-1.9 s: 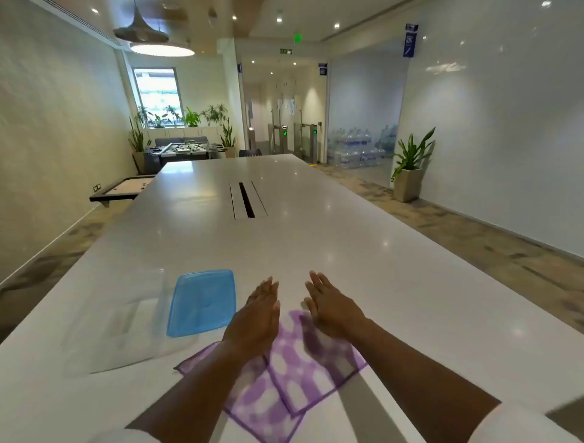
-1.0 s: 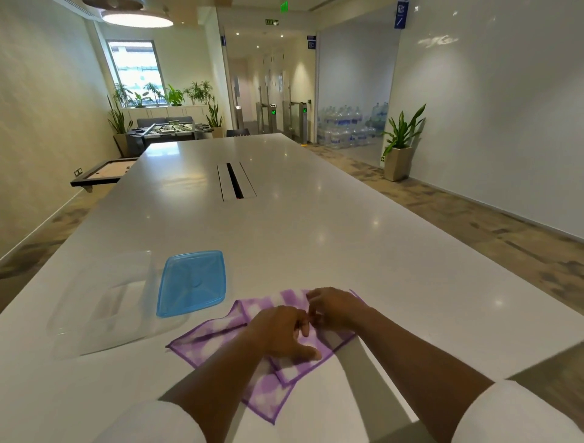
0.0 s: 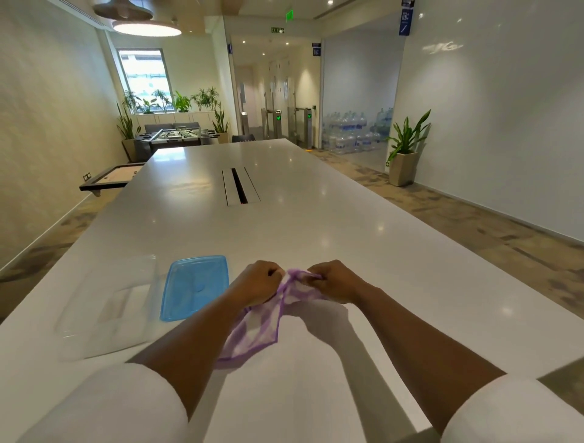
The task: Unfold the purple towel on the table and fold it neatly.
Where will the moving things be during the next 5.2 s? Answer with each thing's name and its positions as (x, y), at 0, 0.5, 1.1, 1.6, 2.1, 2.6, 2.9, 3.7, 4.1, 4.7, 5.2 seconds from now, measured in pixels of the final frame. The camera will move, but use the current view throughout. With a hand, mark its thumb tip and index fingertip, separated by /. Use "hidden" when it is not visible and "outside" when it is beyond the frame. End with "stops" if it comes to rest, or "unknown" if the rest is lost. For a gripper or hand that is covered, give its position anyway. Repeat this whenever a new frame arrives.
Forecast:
purple checked towel: (265, 316) (282, 321) (281, 288) (293, 241) (289, 303) (277, 274) (277, 282) (275, 307) (273, 312) (277, 310) (273, 304)
left hand: (279, 272)/(283, 283) (314, 276)/(288, 264) (262, 209)/(268, 212) (258, 193)/(266, 197) (241, 211)/(240, 214) (238, 202)/(235, 204) (230, 223)/(236, 221) (219, 309)/(220, 316) (230, 315)/(223, 329) (229, 305)/(228, 307) (212, 290)/(228, 282)
right hand: (303, 279)/(313, 290) (298, 254)/(296, 254) (322, 202)/(317, 198) (318, 182)/(308, 177) (319, 205)/(310, 202) (323, 193)/(323, 193) (321, 222)/(322, 219) (336, 315)/(321, 304) (323, 339)/(321, 336) (335, 325)/(335, 328) (324, 294)/(324, 290)

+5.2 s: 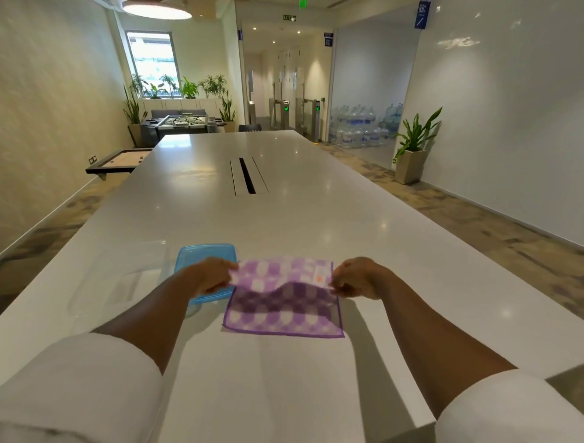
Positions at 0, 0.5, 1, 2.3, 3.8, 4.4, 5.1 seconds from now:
purple checked towel: (284, 294) (280, 299) (281, 299) (283, 297) (294, 313) (291, 311) (289, 290)
left hand: (223, 277)/(239, 271) (223, 322)/(221, 319) (227, 315)/(221, 316) (253, 324)/(245, 314) (247, 282)/(247, 276) (234, 281)/(242, 272) (236, 258)/(238, 247)
right hand: (334, 287)/(334, 283) (337, 323)/(335, 321) (334, 324)/(336, 317) (313, 321)/(309, 315) (338, 273)/(331, 264) (335, 264)/(337, 263) (338, 246)/(332, 243)

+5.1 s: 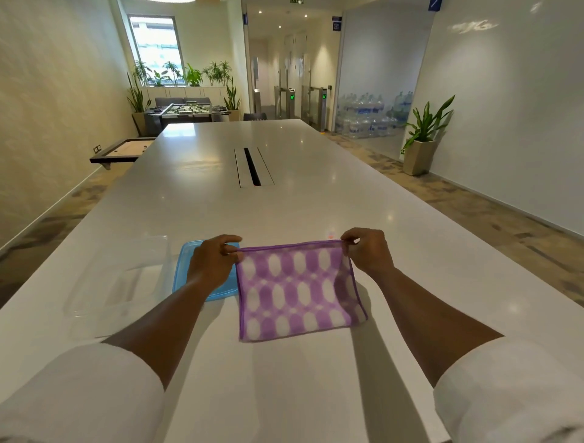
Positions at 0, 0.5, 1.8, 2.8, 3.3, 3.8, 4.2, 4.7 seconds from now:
purple checked towel: (297, 290) (302, 304) (300, 311) (304, 310) (298, 310) (304, 310) (308, 310) (301, 315)
left hand: (241, 256)/(243, 244) (249, 293)/(254, 284) (249, 345)/(254, 338) (303, 302)/(301, 280) (284, 298)/(257, 283) (284, 298)/(266, 287) (286, 296)/(280, 299) (284, 284)/(287, 304)
right hand: (349, 244)/(343, 241) (363, 277)/(361, 278) (363, 317)/(358, 316) (303, 305)/(303, 280) (305, 303)/(328, 276) (318, 290)/(345, 281) (326, 295)/(332, 300) (313, 281)/(319, 281)

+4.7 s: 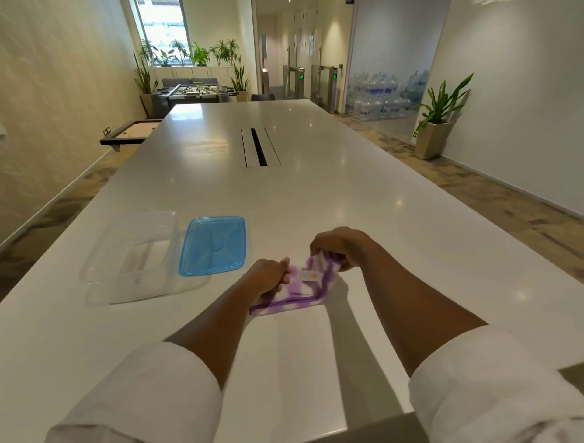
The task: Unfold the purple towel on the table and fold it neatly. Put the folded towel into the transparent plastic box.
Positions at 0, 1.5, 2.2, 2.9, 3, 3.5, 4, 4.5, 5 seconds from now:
purple checked towel: (303, 288) (258, 291) (269, 304) (267, 295) (263, 300) (236, 253) (169, 226) (103, 217) (111, 240)
left hand: (287, 258)/(290, 277) (251, 265)/(253, 262) (272, 268)/(273, 258) (248, 264)/(259, 252) (242, 258)/(252, 247) (232, 223)/(220, 222) (179, 188)/(180, 195) (123, 185)/(123, 191) (132, 223)/(125, 223)
right hand: (315, 255)/(321, 256) (264, 266)/(266, 255) (258, 299)/(265, 255) (264, 283)/(270, 265) (264, 288)/(273, 277) (245, 240)/(250, 236) (198, 203)/(203, 205) (149, 196)/(153, 196) (151, 223)/(149, 221)

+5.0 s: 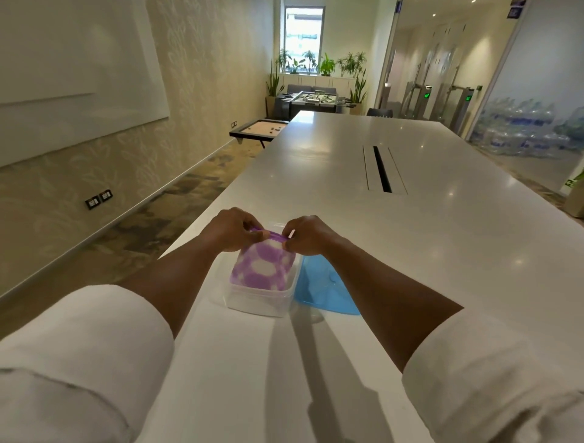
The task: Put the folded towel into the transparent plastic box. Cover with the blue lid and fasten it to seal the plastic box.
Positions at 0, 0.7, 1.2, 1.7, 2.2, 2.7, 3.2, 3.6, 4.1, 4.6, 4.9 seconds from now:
purple checked towel: (265, 262) (266, 277) stops
blue plastic lid: (324, 285) (324, 285) (324, 285) (338, 275) (355, 264) (348, 250) (315, 241) (284, 241) (268, 247) (263, 251) (263, 252)
left hand: (269, 235)/(261, 232) (269, 247)/(269, 245) (326, 236)/(329, 240) (346, 277)/(330, 271) (370, 228)/(355, 260) (351, 218)/(351, 236) (299, 212)/(309, 220) (259, 222)/(267, 226) (235, 235)/(231, 239) (227, 244)/(227, 248) (225, 243)/(221, 262)
right hand: (286, 240)/(282, 236) (290, 233)/(284, 235) (349, 247)/(343, 244) (369, 286)/(375, 283) (375, 242)/(366, 250) (351, 235)/(344, 231) (323, 241)/(329, 251) (301, 248)/(313, 256) (294, 253)/(301, 256) (289, 252)/(299, 257) (296, 251)/(296, 267)

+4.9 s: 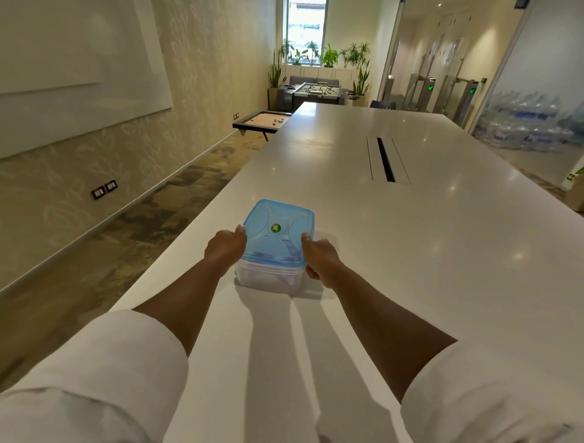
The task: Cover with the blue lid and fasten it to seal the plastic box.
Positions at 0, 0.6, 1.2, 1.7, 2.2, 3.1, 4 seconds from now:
blue plastic lid: (276, 232) (275, 236) (276, 239) (277, 239) (277, 242) (275, 244) (274, 246)
left hand: (239, 224)/(235, 243) (239, 230)/(238, 240) (240, 235)/(242, 249) (248, 212)/(247, 226) (251, 197)/(248, 209) (259, 198)/(252, 207) (256, 206)/(251, 215)
right hand: (306, 232)/(306, 248) (306, 237)/(313, 248) (310, 240)/(309, 252) (313, 222)/(311, 239) (308, 207)/(309, 225) (309, 208)/(310, 219) (308, 208)/(313, 220)

